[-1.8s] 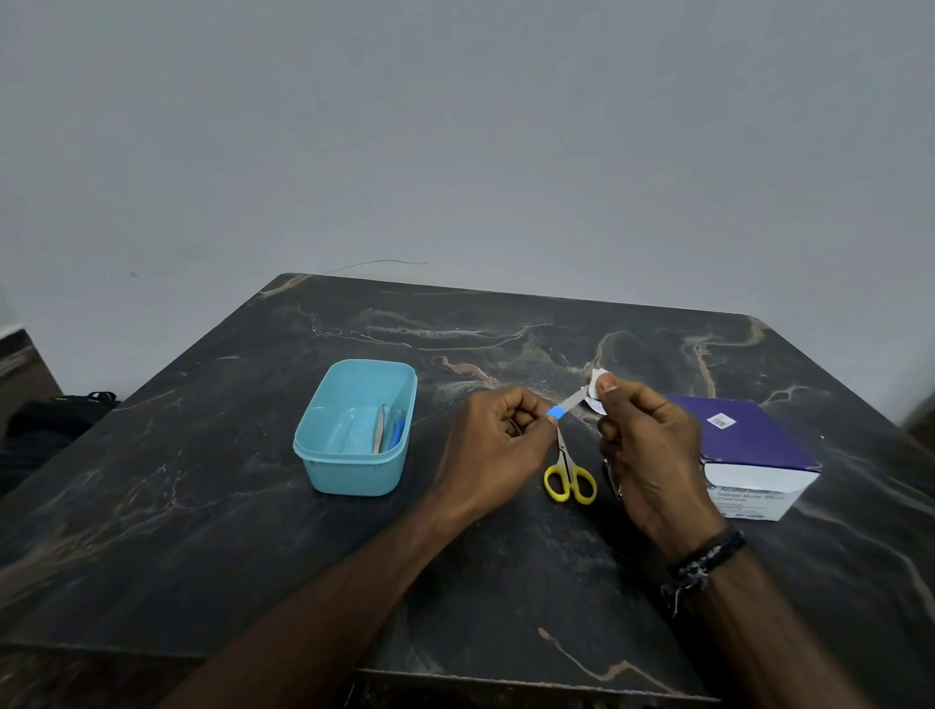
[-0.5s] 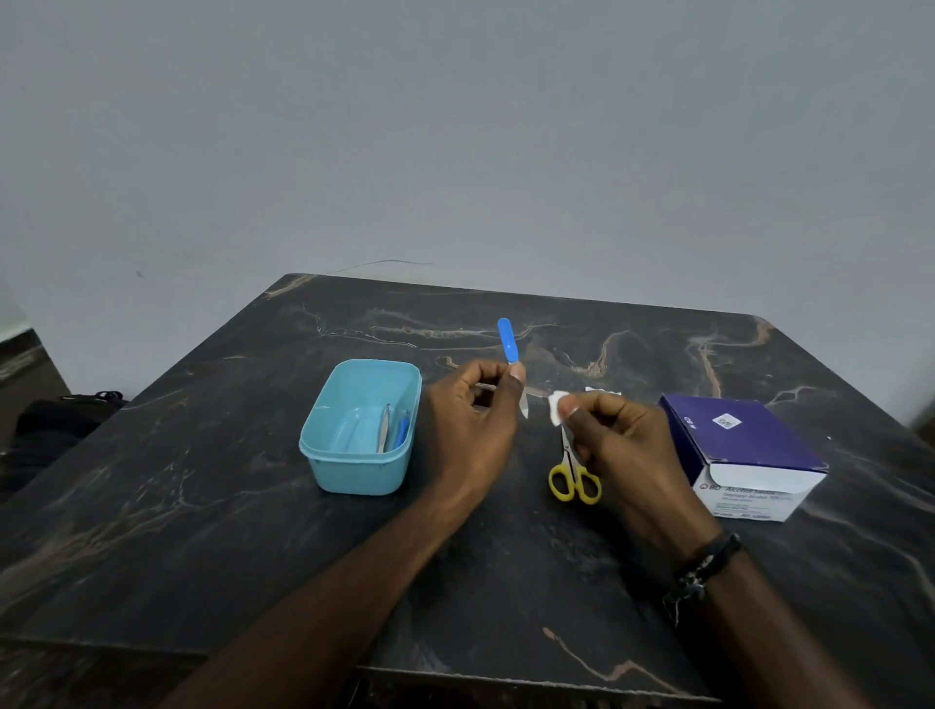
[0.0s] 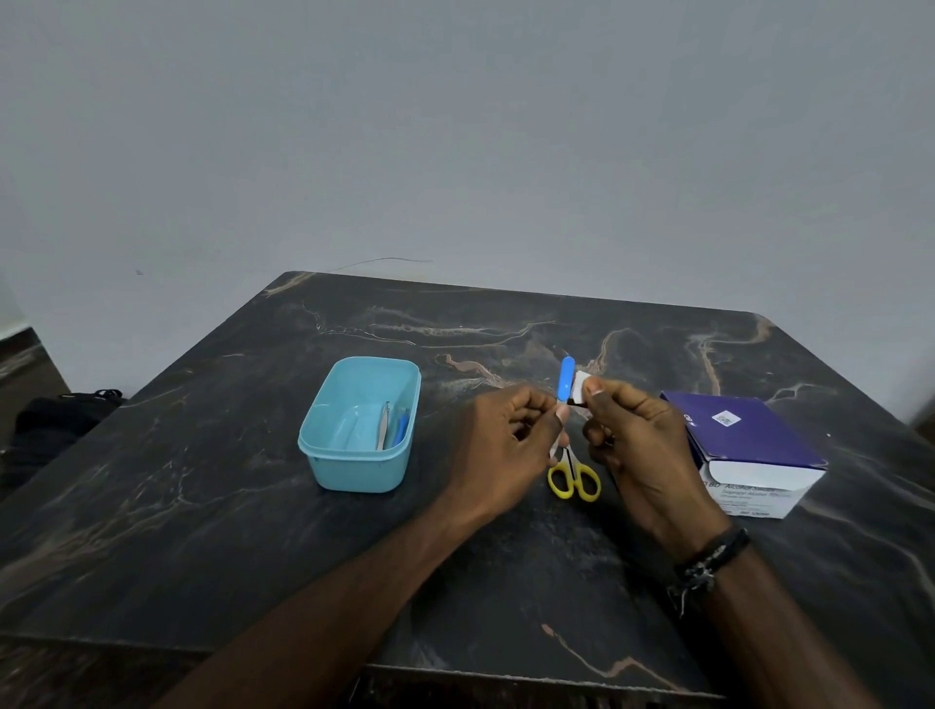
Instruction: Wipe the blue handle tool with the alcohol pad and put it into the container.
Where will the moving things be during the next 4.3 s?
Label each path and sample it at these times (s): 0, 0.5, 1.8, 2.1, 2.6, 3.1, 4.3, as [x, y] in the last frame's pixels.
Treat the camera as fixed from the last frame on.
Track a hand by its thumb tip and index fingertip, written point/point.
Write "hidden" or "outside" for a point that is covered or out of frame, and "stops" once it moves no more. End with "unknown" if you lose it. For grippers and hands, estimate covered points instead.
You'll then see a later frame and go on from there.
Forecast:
blue-handled metal nail file: [562, 405] [565, 411] [567, 418] [568, 418] [566, 414] [566, 414] [572, 422]
white alcohol pad: [581, 386] [577, 389] [571, 394] [575, 393] [569, 399] [567, 399] [587, 385]
left hand: [558, 407]/[564, 414] [565, 414]/[567, 420] [564, 419]/[569, 432] [565, 420]/[567, 430] [562, 417]/[564, 430] [563, 416]/[562, 428] [570, 424]/[568, 435]
right hand: [585, 386]/[569, 379] [579, 388]/[564, 384] [574, 396]/[556, 409] [577, 394]/[562, 406] [573, 400]/[560, 416] [574, 399]/[561, 417] [585, 385]/[570, 401]

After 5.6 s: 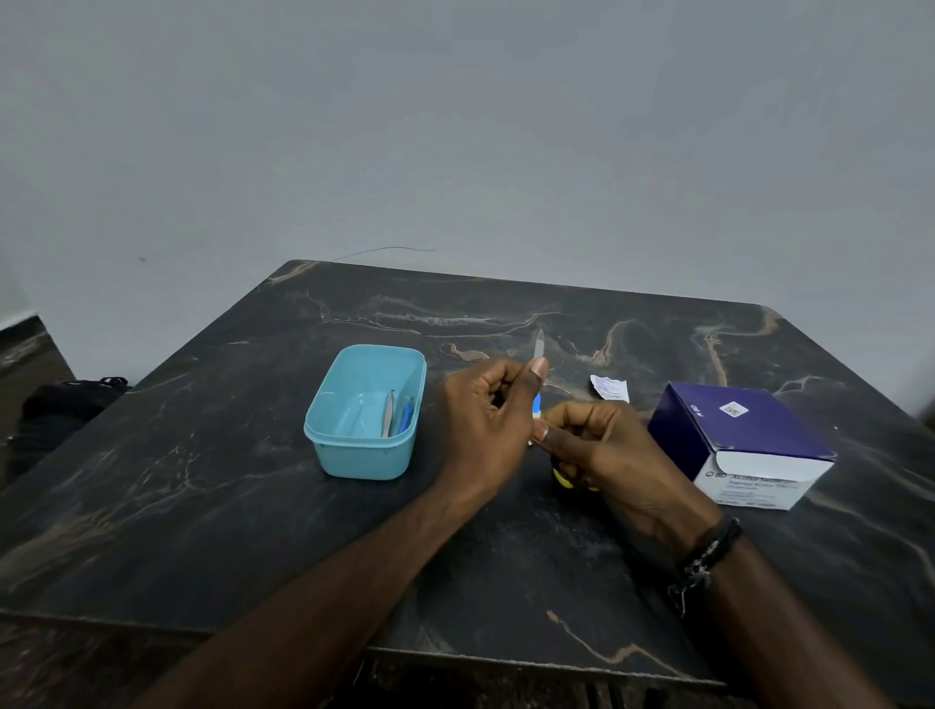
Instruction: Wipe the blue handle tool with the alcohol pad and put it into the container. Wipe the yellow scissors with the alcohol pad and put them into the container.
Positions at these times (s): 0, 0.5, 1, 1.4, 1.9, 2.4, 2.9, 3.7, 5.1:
blue-handled metal nail file: [538, 384] [543, 392] [483, 315] [375, 412] [371, 415] stops
white alcohol pad: hidden hidden [539, 412] [560, 391] [573, 384] [589, 372] [598, 366] [578, 381] [571, 383]
yellow-handled scissors: [570, 474] [570, 474] [570, 474] [570, 474] [570, 474] [570, 474] [593, 463] [553, 379] [518, 359]
left hand: [537, 360]/[534, 403] [539, 366]/[539, 406] [475, 287]/[481, 323] [397, 367]/[362, 390] [374, 399]/[354, 370] [540, 350]/[529, 356] [593, 461]/[566, 437] [561, 395]/[536, 390] [516, 348]/[519, 345]
right hand: [529, 426]/[523, 441] [533, 419]/[529, 438] [540, 409]/[535, 431] [559, 388]/[549, 411] [573, 382]/[560, 395] [591, 372]/[575, 381] [601, 368]/[585, 377] [580, 378]/[569, 388] [570, 382]/[557, 393]

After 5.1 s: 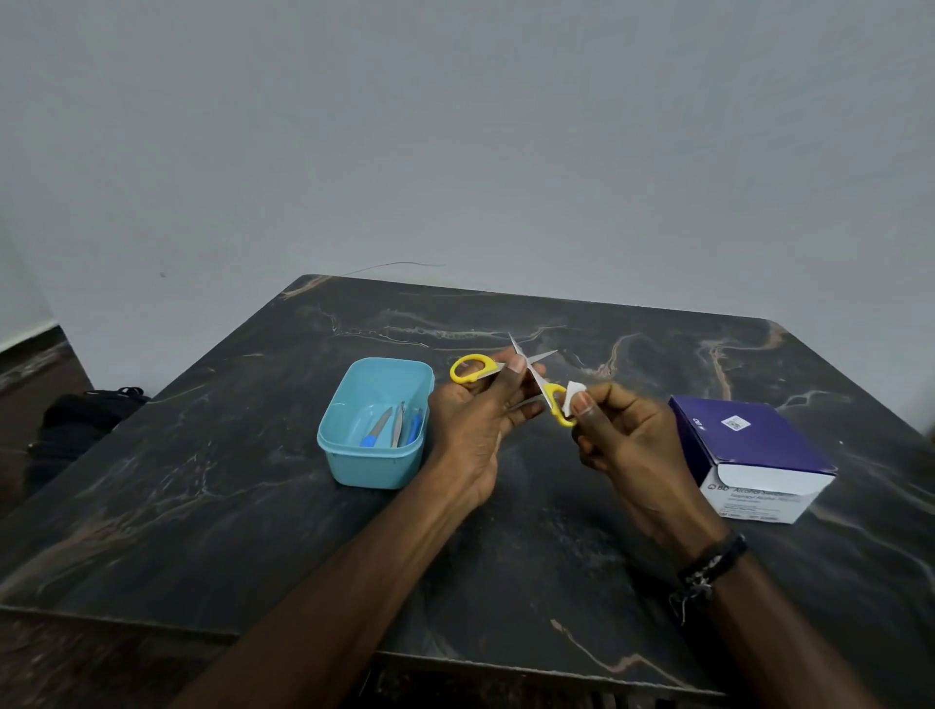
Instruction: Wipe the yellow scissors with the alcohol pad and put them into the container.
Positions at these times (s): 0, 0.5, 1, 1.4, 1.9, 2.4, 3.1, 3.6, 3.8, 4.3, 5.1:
white alcohol pad: [574, 396] [580, 389] [574, 394] [572, 398] [576, 395] [572, 401] [584, 395] [590, 392] [579, 400] [578, 400] [621, 382]
yellow-handled scissors: [523, 373] [526, 383] [533, 389] [547, 396] [553, 398] [557, 405] [561, 408] [559, 408] [560, 410] [559, 410] [554, 417]
left hand: [522, 362]/[524, 360] [539, 376]/[533, 367] [542, 383]/[540, 370] [552, 392]/[555, 380] [557, 396]/[560, 382] [561, 401]/[563, 389] [561, 406]/[565, 392] stops
right hand: [573, 396]/[561, 406] [583, 391]/[569, 389] [580, 395]/[570, 393] [581, 399]/[568, 393] [581, 396]/[569, 390] [573, 404]/[555, 405] [580, 397]/[564, 404] [584, 394]/[570, 403] [577, 398]/[561, 412] [575, 398]/[561, 414] [616, 379]/[603, 385]

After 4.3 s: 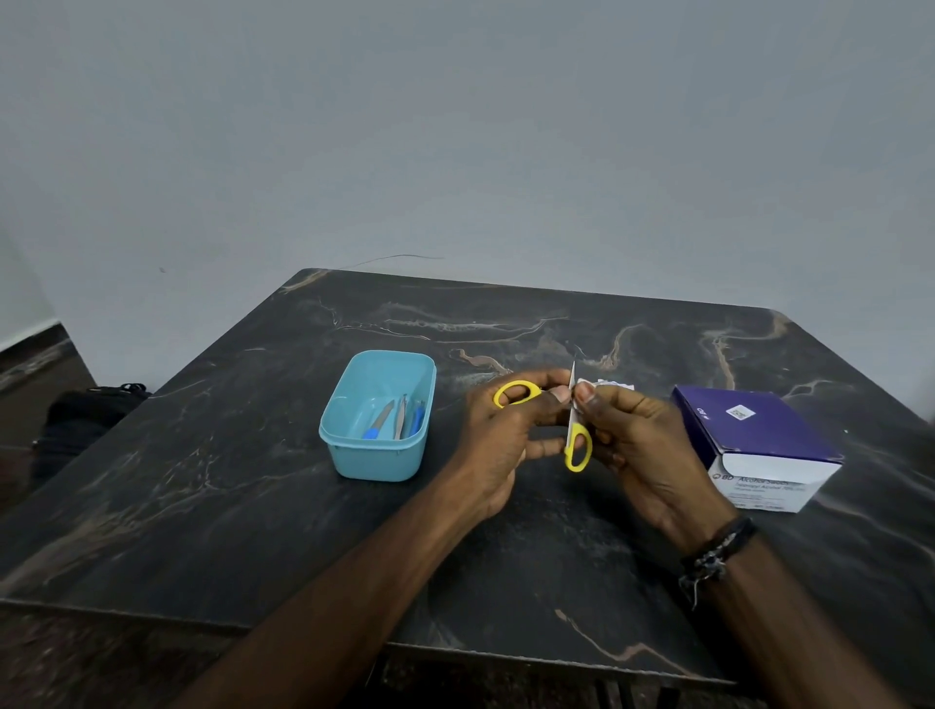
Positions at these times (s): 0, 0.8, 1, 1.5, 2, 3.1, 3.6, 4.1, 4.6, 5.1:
white alcohol pad: [581, 390] [625, 372] [593, 383] [580, 393] [582, 393] [574, 397] [577, 396] [603, 380] [591, 384] [563, 406]
yellow-handled scissors: [562, 401] [557, 408] [559, 410] [564, 418] [568, 426] [566, 422] [567, 421] [575, 430] [537, 396] [544, 402]
left hand: [564, 397]/[571, 384] [561, 402]/[569, 383] [563, 404]/[567, 380] [572, 412]/[564, 369] [572, 421]/[568, 374] [570, 413]/[567, 384] [569, 415]/[569, 386] [577, 424]/[581, 396] [538, 385]/[540, 368] [548, 390]/[552, 372]
right hand: [578, 388]/[564, 404] [619, 369]/[607, 375] [599, 374]/[583, 377] [585, 386]/[568, 386] [581, 394]/[568, 399] [574, 395]/[556, 409] [576, 398]/[557, 406] [604, 374]/[589, 388] [595, 382]/[582, 382] [568, 401]/[551, 406]

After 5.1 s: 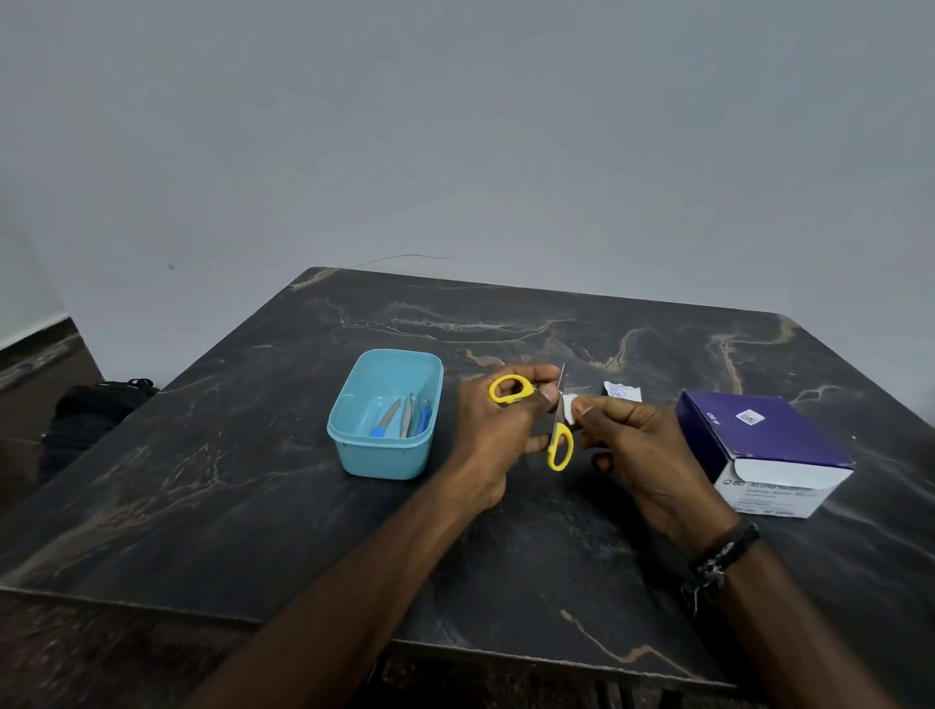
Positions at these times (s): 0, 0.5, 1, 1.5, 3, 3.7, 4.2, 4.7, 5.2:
white alcohol pad: [570, 408] [562, 414] [559, 419] [572, 413] [594, 388] [580, 396] [580, 396] [580, 394] [590, 390]
yellow-handled scissors: [551, 403] [552, 405] [554, 405] [566, 408] [535, 391] [560, 400] [570, 411] [573, 415] [575, 422]
left hand: [555, 391]/[559, 373] [555, 394]/[561, 378] [558, 392]/[565, 380] [562, 390]/[563, 390] [526, 378]/[527, 383] [554, 387]/[544, 389] [567, 399]/[553, 397] [572, 403]/[555, 397] [574, 410]/[556, 400]
right hand: [575, 403]/[558, 407] [567, 408]/[554, 420] [561, 415]/[551, 433] [571, 406]/[556, 429] [599, 395]/[595, 392] [579, 407]/[565, 399] [573, 405]/[561, 411] [575, 400]/[557, 411] [583, 397]/[574, 404]

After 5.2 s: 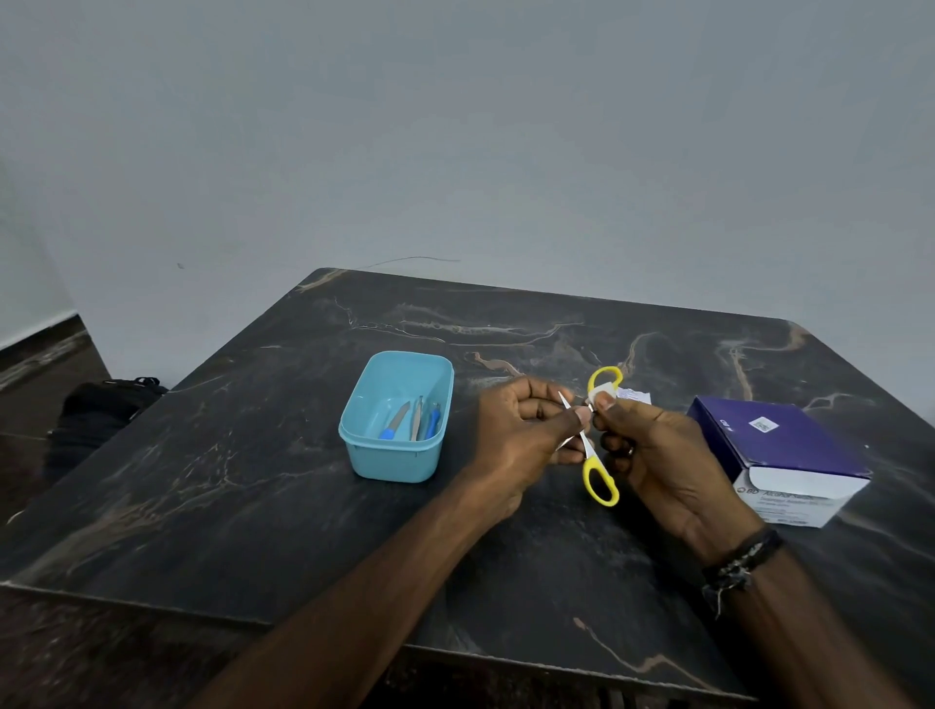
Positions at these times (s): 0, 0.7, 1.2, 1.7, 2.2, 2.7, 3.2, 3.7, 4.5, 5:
white alcohol pad: [602, 395] [633, 390] [600, 399] [581, 407] [585, 408] [574, 417] [579, 418] [591, 407] [626, 385] [624, 383]
yellow-handled scissors: [587, 427] [585, 425] [550, 396] [544, 383] [548, 386] [558, 398] [567, 418] [579, 423] [592, 396] [587, 394]
left hand: [586, 415]/[567, 404] [586, 415]/[572, 396] [546, 371]/[522, 354] [549, 369]/[529, 353] [547, 376]/[546, 352] [557, 387]/[558, 371] [563, 399]/[579, 391] [574, 412]/[582, 371] [596, 411]/[566, 360] [593, 404]/[563, 374]
right hand: [594, 402]/[585, 408] [620, 393]/[613, 392] [592, 405]/[589, 409] [576, 413]/[565, 427] [578, 412]/[571, 433] [570, 417]/[565, 435] [570, 417]/[570, 439] [583, 410]/[582, 432] [616, 387]/[610, 397] [616, 385]/[607, 392]

